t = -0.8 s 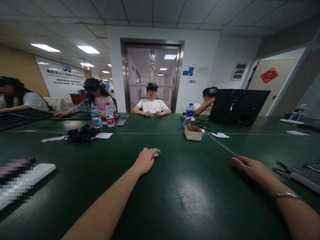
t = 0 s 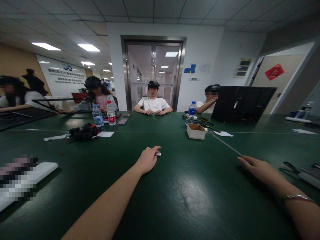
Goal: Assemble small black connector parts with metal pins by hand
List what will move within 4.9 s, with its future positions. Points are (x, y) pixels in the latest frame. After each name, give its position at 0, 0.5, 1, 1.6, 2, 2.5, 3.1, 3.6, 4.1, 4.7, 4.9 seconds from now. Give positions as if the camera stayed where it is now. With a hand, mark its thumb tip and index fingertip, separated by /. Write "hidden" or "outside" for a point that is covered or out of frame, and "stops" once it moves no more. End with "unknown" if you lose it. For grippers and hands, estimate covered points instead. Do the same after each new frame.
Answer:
black connector housing: hidden hidden (239, 161) (237, 160) (233, 161) (222, 163) stops
left hand: (157, 156)/(162, 148) (157, 156)/(162, 149) (157, 156)/(163, 150) (158, 156)/(164, 153) (157, 156)/(163, 154) (162, 147)/(163, 144) (160, 147)/(158, 146) (159, 149)/(158, 148) stops

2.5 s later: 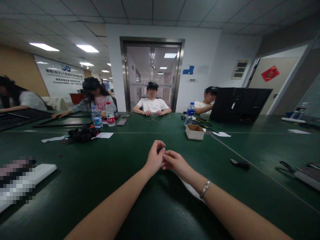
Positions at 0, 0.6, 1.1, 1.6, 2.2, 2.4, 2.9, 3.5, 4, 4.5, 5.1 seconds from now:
left hand: (161, 148)/(162, 145) (160, 148)/(158, 146) (158, 150)/(157, 149) (158, 150)/(157, 149) (159, 149)/(157, 147) (158, 150)/(158, 149) (159, 150)/(158, 148) stops
right hand: (163, 154)/(163, 156) (157, 156)/(158, 151) stops

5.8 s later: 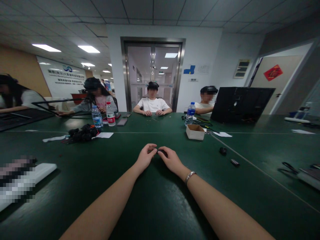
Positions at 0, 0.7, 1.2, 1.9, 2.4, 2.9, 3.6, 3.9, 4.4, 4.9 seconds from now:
left hand: (157, 150)/(156, 147) (158, 150)/(157, 147) (157, 152)/(157, 148) (158, 148)/(157, 149) (158, 149)/(157, 149) (157, 150)/(158, 150) (157, 149)/(155, 147) (158, 151)/(157, 148) (157, 149)/(156, 151) (155, 149)/(153, 159)
right hand: (159, 152)/(157, 151) (159, 152)/(157, 150) (159, 152)/(156, 151) (159, 152)/(156, 151) (169, 144)/(166, 144) unknown

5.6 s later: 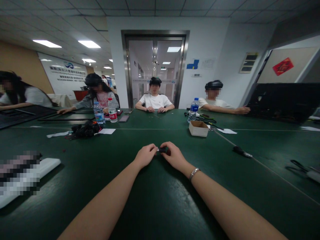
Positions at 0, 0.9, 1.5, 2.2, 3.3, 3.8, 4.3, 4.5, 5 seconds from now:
black connector housing: (238, 151) (238, 151) (238, 151) (238, 151) (236, 150) (227, 149) (212, 149) (203, 149) (168, 147)
black connector with metal tip: (163, 150) (163, 149) (161, 149) (145, 139) hidden hidden (68, 161) stops
left hand: (158, 147)/(157, 153) (158, 146)/(158, 154) (155, 141)/(157, 148) (144, 136)/(146, 139) unknown
right hand: (164, 153)/(161, 149) (163, 153)/(161, 148) (160, 153)/(160, 147) (167, 145)/(166, 137) (232, 148)/(235, 150) (221, 148)/(224, 149) (168, 145)/(170, 147) (162, 145)/(163, 147) (165, 140)/(165, 145)

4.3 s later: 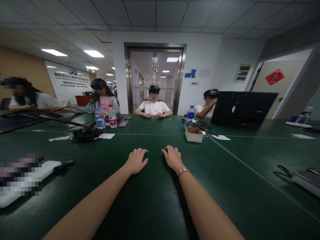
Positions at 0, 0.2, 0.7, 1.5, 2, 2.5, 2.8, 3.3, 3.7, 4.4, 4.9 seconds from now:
black connector housing: (195, 153) (186, 152) (158, 151) (161, 147) (159, 149) (159, 149) (160, 148) (159, 149) stops
left hand: (147, 159)/(149, 153) (159, 162)/(160, 154) (157, 154)/(159, 151) (157, 153)/(158, 151) (155, 150)/(157, 149) (155, 150)/(156, 148) (155, 149)/(155, 151) (155, 148)/(155, 151) (157, 150)/(156, 148) (156, 150)/(156, 148) (155, 147)/(155, 146)
right hand: (163, 150)/(165, 151) (158, 150)/(158, 151) (160, 145)/(161, 149) (162, 144)/(164, 146) (161, 149)/(160, 146) (160, 150)/(160, 147) stops

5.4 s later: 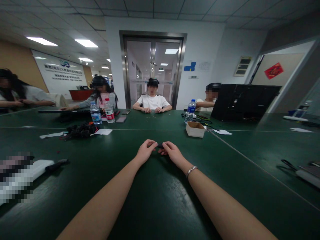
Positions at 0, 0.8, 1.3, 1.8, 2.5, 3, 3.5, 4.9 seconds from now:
left hand: (157, 144)/(156, 143) (155, 143)/(155, 145) (157, 146)/(156, 145) (157, 145)/(156, 147) (158, 147)/(156, 143) (158, 148)/(157, 144) (157, 147)/(157, 146) (153, 142)/(154, 151)

